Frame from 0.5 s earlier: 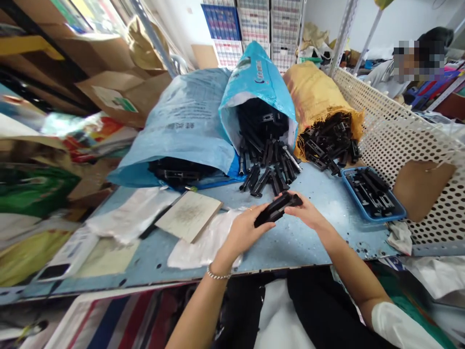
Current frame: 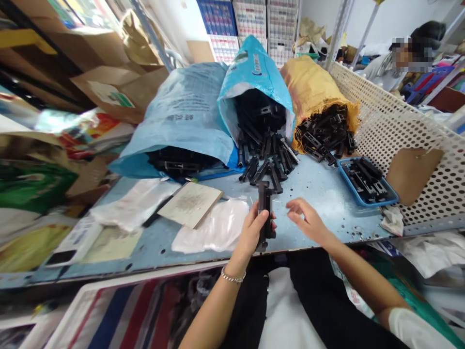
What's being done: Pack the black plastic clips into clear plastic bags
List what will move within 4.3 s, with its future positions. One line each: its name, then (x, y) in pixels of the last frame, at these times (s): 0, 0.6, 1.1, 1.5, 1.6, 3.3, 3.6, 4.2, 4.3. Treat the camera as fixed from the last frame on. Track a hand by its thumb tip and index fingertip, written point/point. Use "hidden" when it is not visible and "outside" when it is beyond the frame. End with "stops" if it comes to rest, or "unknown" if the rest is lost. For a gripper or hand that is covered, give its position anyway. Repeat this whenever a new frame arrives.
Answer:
black plastic clip pair: (264, 213) (272, 193) (263, 201) (265, 206) stops
black plastic clip pair: (275, 177) (275, 177) (275, 177) (273, 179) (268, 184) (257, 204) (259, 209) (263, 216) (271, 221)
left hand: (269, 209)/(270, 205) (275, 201)/(277, 203) (269, 210)/(273, 217) (267, 201)/(270, 197) (260, 193)/(268, 191) (266, 198)/(263, 204) unknown
right hand: (285, 215)/(282, 210) (280, 218)/(283, 221) (273, 223)/(281, 222) (279, 185)/(277, 198) (280, 191)/(277, 206) (263, 229)/(272, 225) (260, 218)/(268, 228) (276, 176)/(281, 172) (282, 172)/(285, 169)

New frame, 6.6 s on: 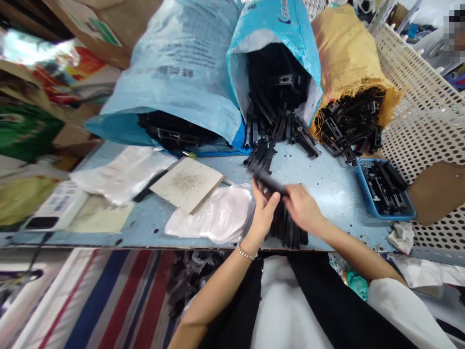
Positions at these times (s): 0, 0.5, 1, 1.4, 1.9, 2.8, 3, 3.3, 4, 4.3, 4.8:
black plastic clip pair: (270, 183) (279, 202) (255, 202) (275, 218) (286, 201) stops
black plastic clip pair: hidden (304, 147) (304, 147) (306, 147) (281, 209) (276, 219) (265, 217) (261, 218) (261, 268) (258, 240) (232, 216)
left hand: (274, 199)/(259, 180) (282, 209)/(274, 186) (260, 202)/(255, 188) (270, 214)/(268, 203) (275, 195)/(293, 195) (276, 207)/(279, 210) (267, 205)/(273, 203) (266, 216)/(265, 214) (270, 239)/(281, 260) (249, 227)/(250, 231) (230, 217)/(230, 220)
right hand: (289, 193)/(287, 187) (288, 194)/(291, 200) (287, 187)/(285, 188) (310, 155)/(311, 157) (299, 207)/(294, 189) (285, 198)/(284, 202) (270, 240)/(275, 234) (290, 234)/(290, 230) (282, 248)/(272, 239) (281, 242)/(277, 225) (257, 223)/(251, 223)

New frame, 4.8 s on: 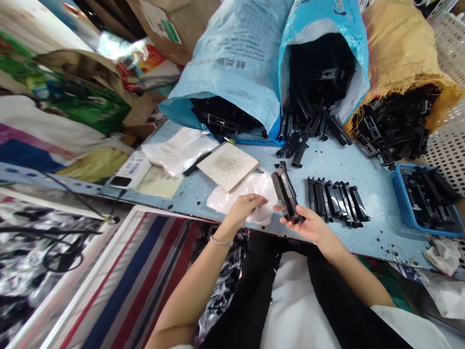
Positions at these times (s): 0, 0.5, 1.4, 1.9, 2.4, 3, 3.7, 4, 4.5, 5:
black plastic clip pair: (315, 195) (315, 195) (315, 195) (308, 198) (299, 185) (274, 183) (266, 196) (231, 275) hidden hidden
black plastic clip pair: (286, 192) (281, 186) (221, 291) hidden hidden hidden hidden hidden hidden hidden
clear plastic bag: (256, 197) (254, 197) (220, 261) hidden hidden hidden hidden hidden hidden hidden
clear plastic bag: hidden hidden hidden (257, 198) (259, 198) (255, 198) (266, 197) (225, 258) hidden hidden
left hand: (265, 200)/(263, 203) (246, 202)/(252, 202) (226, 289)/(243, 274) (263, 222)/(264, 221) (265, 203)/(259, 205) (255, 204)/(256, 203) (271, 233)/(284, 214) (241, 271)/(253, 257) (261, 209)/(261, 204) (257, 208)/(256, 202)
right hand: (293, 207)/(285, 207) (286, 197)/(287, 199) (297, 228)/(294, 218) (313, 209)/(315, 205) (299, 200)/(299, 201) (276, 195)/(278, 195) (270, 218)/(271, 218) (274, 214)/(276, 210) (271, 210)/(261, 207) (267, 208)/(261, 206)

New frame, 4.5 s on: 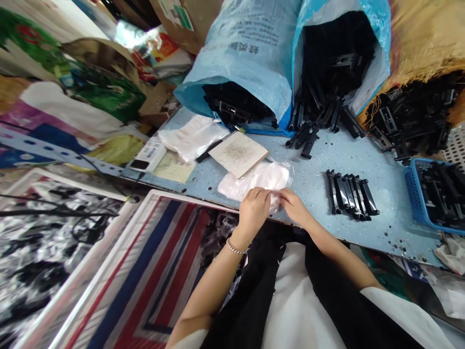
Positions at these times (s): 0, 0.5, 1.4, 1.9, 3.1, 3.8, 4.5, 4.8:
black plastic clip pair: (353, 196) (353, 196) (353, 196) (353, 196) (318, 194) (299, 177) (292, 207) (274, 187)
black plastic clip pair: (336, 192) (336, 192) (329, 190) (288, 188) hidden hidden hidden hidden
clear plastic bag: (271, 184) (271, 185) (274, 185) (281, 188) hidden hidden hidden hidden
left hand: (270, 196)/(269, 192) (266, 195)/(264, 189) (274, 196)/(279, 187) (286, 219)/(301, 199) (275, 191)/(270, 194) (272, 190)/(268, 193) (256, 190)/(267, 174) (276, 217)/(292, 198)
right hand: (279, 198)/(270, 195) (275, 195)/(270, 193) (330, 205)/(330, 194) (287, 210)/(284, 207) (329, 197)/(326, 196) (298, 188)/(294, 189) (293, 217)/(288, 226) (277, 203)/(276, 207)

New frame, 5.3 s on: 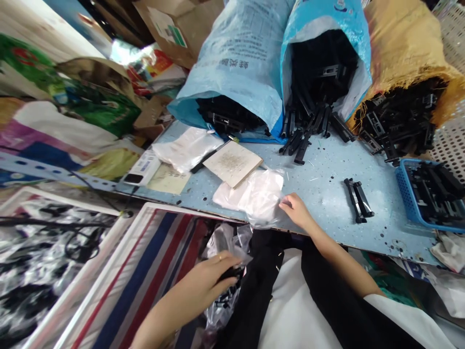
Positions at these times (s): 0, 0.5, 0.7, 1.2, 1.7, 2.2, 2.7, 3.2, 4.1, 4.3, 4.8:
black plastic clip pair: (358, 200) (358, 200) (358, 200) (357, 193) (321, 224) (308, 200) (245, 242) hidden hidden hidden hidden
black plastic clip pair: (302, 149) (302, 149) (302, 149) (302, 149) (302, 149) (302, 149) (302, 149) (305, 159) (322, 201) (324, 209) (313, 212)
clear plastic bag: hidden (270, 190) (274, 191) (273, 192) (272, 190) (291, 195) (249, 234) hidden hidden hidden hidden
left hand: (235, 271)/(247, 259) (278, 206)/(277, 207) (277, 200)/(275, 204) (280, 206)/(286, 205) (274, 206)/(283, 189) (292, 228)/(304, 206) (242, 251)/(242, 246) unknown
right hand: (280, 205)/(282, 204) (283, 189)/(287, 202) (285, 198)/(285, 203) (340, 202)/(349, 192) (321, 229)/(306, 227) (302, 211)/(296, 200) (302, 198)/(283, 203) (310, 171)/(309, 175) (323, 221)/(322, 219) (333, 200)/(332, 197) (317, 204)/(321, 205)

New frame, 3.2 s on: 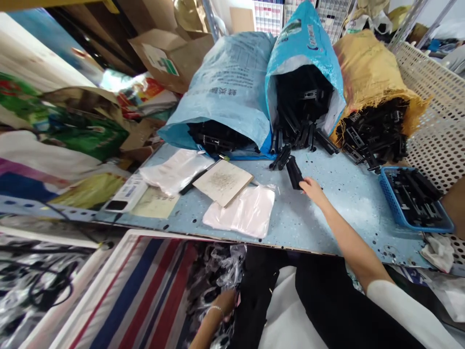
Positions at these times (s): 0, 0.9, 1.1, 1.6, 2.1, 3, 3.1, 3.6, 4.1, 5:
black plastic clip pair: (294, 173) (310, 214) (313, 222) (302, 226) (299, 228) (300, 222) (301, 220) (297, 202) (320, 205) (320, 205)
black plastic clip pair: (326, 142) (326, 142) (326, 142) (326, 142) (326, 142) (326, 142) (326, 142) (326, 142) (320, 152) (291, 196)
right hand: (300, 184)/(300, 187) (315, 233)/(314, 231) (322, 211)/(321, 209) (308, 217)/(312, 217) (306, 214)/(308, 220) (301, 205)/(305, 207) (303, 202)/(304, 205) (299, 213)/(300, 223) (327, 165)/(326, 164) (293, 224)/(300, 221)

